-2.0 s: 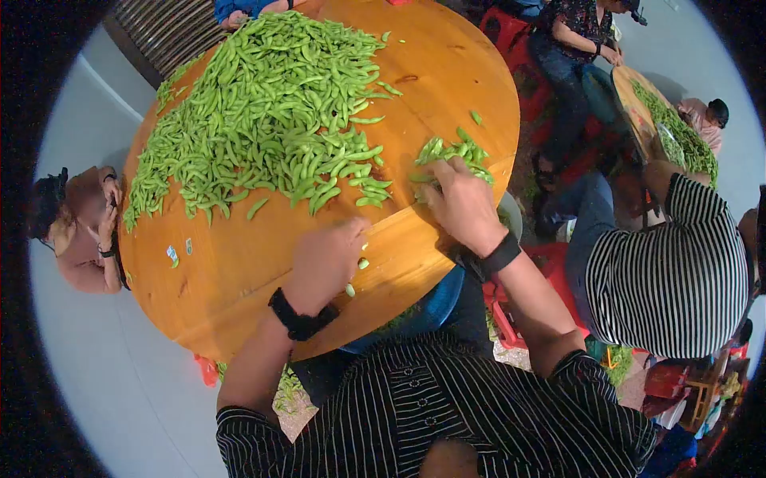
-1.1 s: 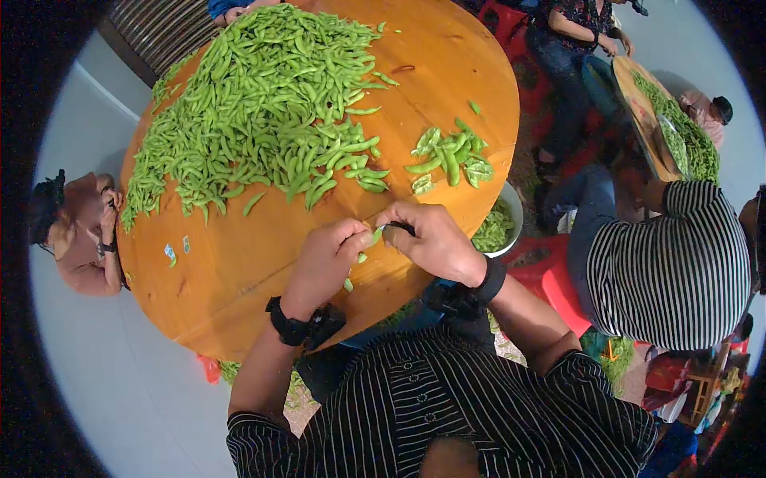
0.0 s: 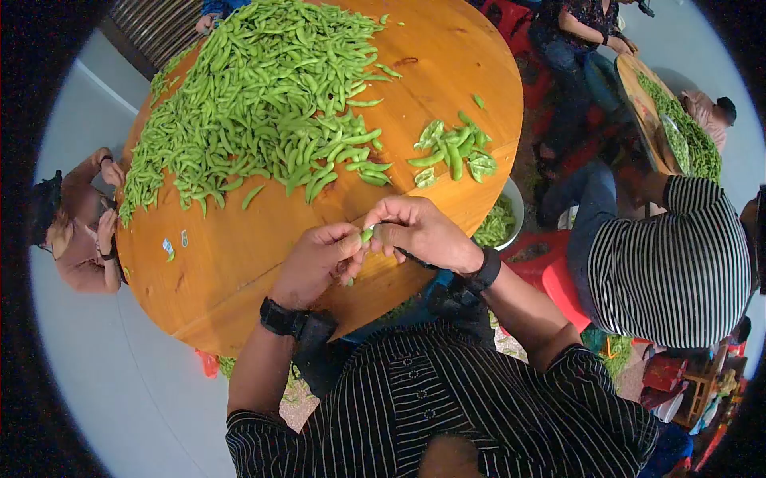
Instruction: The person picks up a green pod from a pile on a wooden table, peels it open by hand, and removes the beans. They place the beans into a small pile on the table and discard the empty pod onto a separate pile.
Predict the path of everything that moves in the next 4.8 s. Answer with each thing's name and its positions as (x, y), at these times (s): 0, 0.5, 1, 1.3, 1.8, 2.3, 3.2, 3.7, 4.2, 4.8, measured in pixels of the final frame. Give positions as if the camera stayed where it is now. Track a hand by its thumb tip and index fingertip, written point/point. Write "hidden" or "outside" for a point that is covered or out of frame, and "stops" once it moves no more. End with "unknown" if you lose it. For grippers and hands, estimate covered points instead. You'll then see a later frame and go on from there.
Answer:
small black blade tool: (395, 245) (390, 228) (388, 225) (388, 226) (384, 226) (380, 223) hidden hidden (362, 236) (380, 215)
green bean pod: (366, 235) (371, 232) (364, 234) (365, 233) (361, 236) (359, 230) (388, 207) (413, 169) stops
green bean pod: hidden hidden hidden hidden hidden hidden hidden hidden (346, 204) (355, 220)
left hand: (361, 238)/(365, 251) (365, 237)/(363, 242) (356, 234)/(364, 247) (365, 237)/(360, 237) (356, 229)/(358, 247) (357, 227)/(357, 241) (348, 240)/(350, 233) (368, 192)/(371, 179) (342, 205)/(347, 210) (350, 226)/(355, 219)
right hand: (376, 235)/(368, 234) (382, 233)/(371, 223) (374, 242)/(369, 234) (377, 232)/(372, 230) (374, 236)/(369, 233) (370, 229)/(369, 224) (405, 201)/(406, 198) (416, 198)/(415, 191) (371, 237)/(365, 225) (365, 222)/(365, 215)

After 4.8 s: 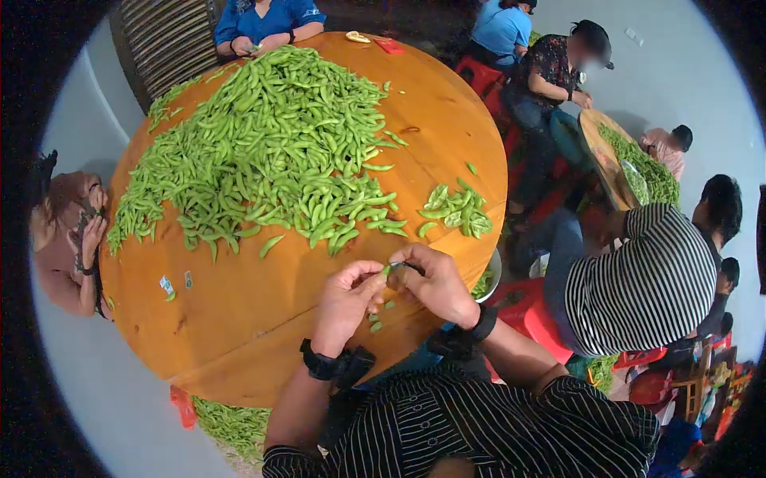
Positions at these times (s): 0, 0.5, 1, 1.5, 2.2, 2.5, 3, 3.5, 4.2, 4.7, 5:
small black blade tool: (409, 266) (411, 268) (409, 270) (411, 267) (409, 269) (416, 268) (419, 264) (436, 249) (434, 253) (417, 275) (413, 277)
green bean pod: (387, 271) (387, 269) (388, 274) (391, 269) (386, 267) (390, 270) (393, 269) (417, 254) (434, 231) stops
green bean pod: hidden hidden hidden hidden hidden hidden hidden hidden (391, 245) (398, 275) (399, 279)
left hand: (382, 276)/(385, 270) (381, 276)/(383, 271) (381, 278)/(382, 278) (389, 275)/(387, 270) (385, 268)/(387, 269) (379, 272)/(379, 264) (394, 276)/(392, 269) (377, 280)/(383, 267) (388, 254)/(385, 245) (394, 283)/(389, 280) (394, 285)/(387, 284)
right hand: (397, 272)/(395, 267) (402, 273)/(394, 267) (399, 275)/(395, 268) (405, 273)/(400, 267) (400, 273)/(396, 269) (407, 271)/(403, 268) (411, 266)/(413, 263) (430, 251)/(431, 246) (433, 258)/(425, 246) (411, 278)/(406, 271) (406, 280)/(402, 274)

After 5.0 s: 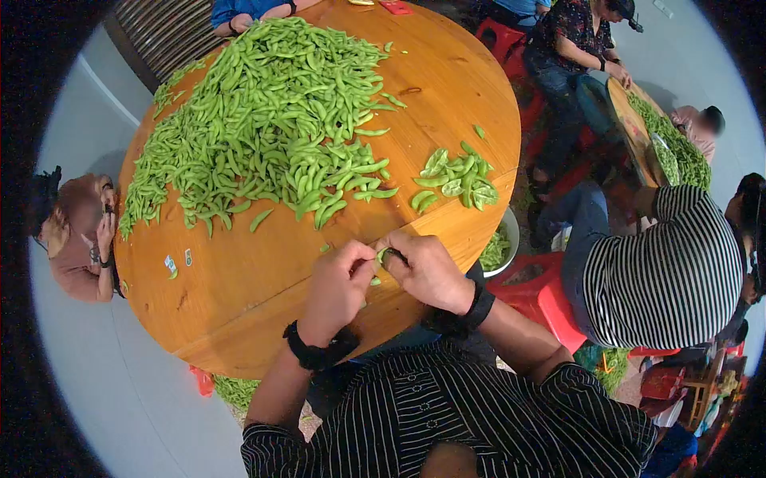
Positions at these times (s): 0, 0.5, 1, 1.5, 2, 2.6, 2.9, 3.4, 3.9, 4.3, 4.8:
small black blade tool: (396, 255) (396, 252) (398, 244) (400, 236) (397, 239) (376, 243) (380, 236) (378, 239) (386, 237) (417, 211) (411, 221)
green bean pod: (381, 256) (379, 255) (341, 224) (368, 247) (370, 252) (356, 255) (350, 248) (350, 243) (362, 248) (399, 211) (399, 211)
left hand: (376, 262)/(368, 260) (371, 253)/(367, 257) (341, 223)/(350, 235) (364, 239)/(372, 250) (370, 258)/(369, 261) (351, 249)/(358, 248) (346, 247)/(351, 239) (343, 243)/(347, 240) (362, 248)/(365, 245) (365, 256)/(360, 248) (373, 243)/(372, 224)
right hand: (389, 257)/(385, 250) (388, 255)/(383, 253) (377, 274)/(376, 270) (378, 243)/(379, 238) (373, 248)/(376, 248) (361, 247)/(366, 247) (365, 245)/(371, 242) (360, 247)/(360, 241) (371, 244)/(373, 246) (409, 215)/(416, 207) (427, 190)/(431, 184)

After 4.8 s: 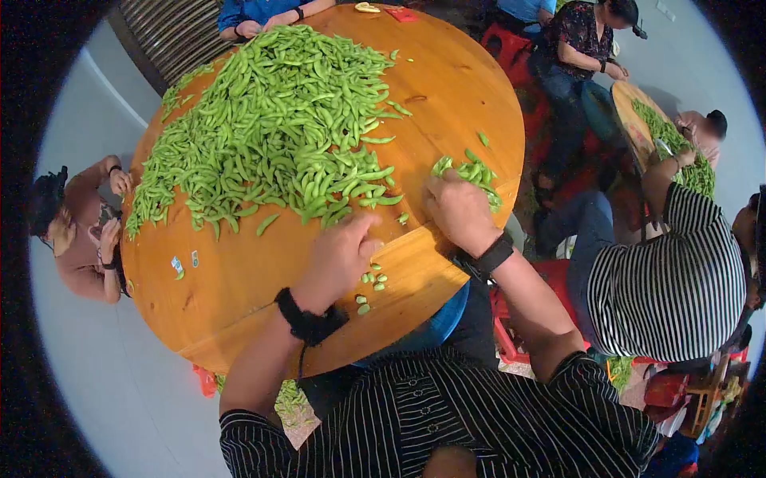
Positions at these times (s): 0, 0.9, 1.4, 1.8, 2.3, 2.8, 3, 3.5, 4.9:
small black blade tool: (415, 228) (402, 246) (392, 251) (385, 251) (387, 255) (393, 254) (394, 252) hidden (386, 250)
green bean pod: hidden (370, 246) (375, 253) (377, 253) (373, 260) (374, 260) (367, 255) (361, 254) (348, 263)
left hand: (378, 249)/(376, 231) (362, 249)/(367, 249) (369, 257)/(373, 261) (374, 261)/(368, 260) (376, 270)/(374, 273) (368, 259)/(371, 268) (361, 250)/(368, 261) (356, 248)/(368, 253) (362, 272)/(363, 266)
right hand: (431, 198)/(435, 192) (392, 253)/(386, 241) (388, 257)/(384, 247) (387, 256)/(386, 247) (382, 263)/(377, 258) (384, 262)/(380, 257) (383, 260)/(379, 254) (415, 223)/(426, 218) (377, 256)/(381, 253)

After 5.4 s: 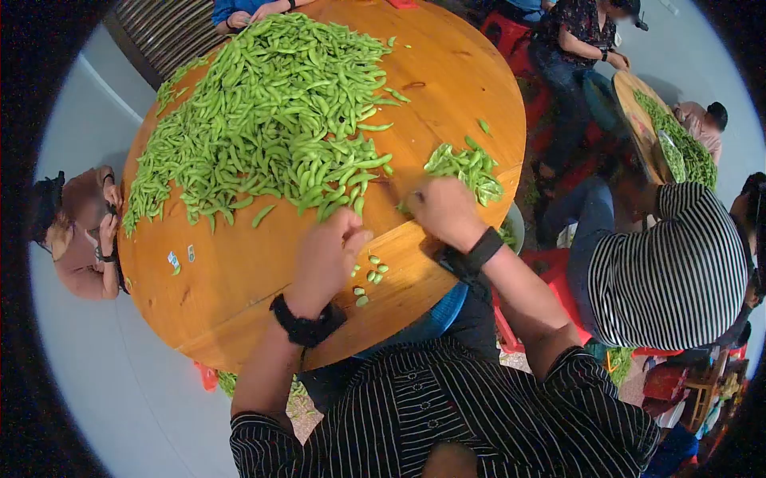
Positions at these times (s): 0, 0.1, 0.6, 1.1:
green bean pod: (358, 206) (359, 205) (351, 218) (372, 242)
left hand: (368, 237)/(357, 230) (366, 220)/(352, 213) (356, 222)/(350, 214) (366, 248)/(364, 238)
right hand: (412, 198)/(422, 200) (426, 185)/(434, 184) (394, 242)/(396, 232) (386, 248)/(383, 233)

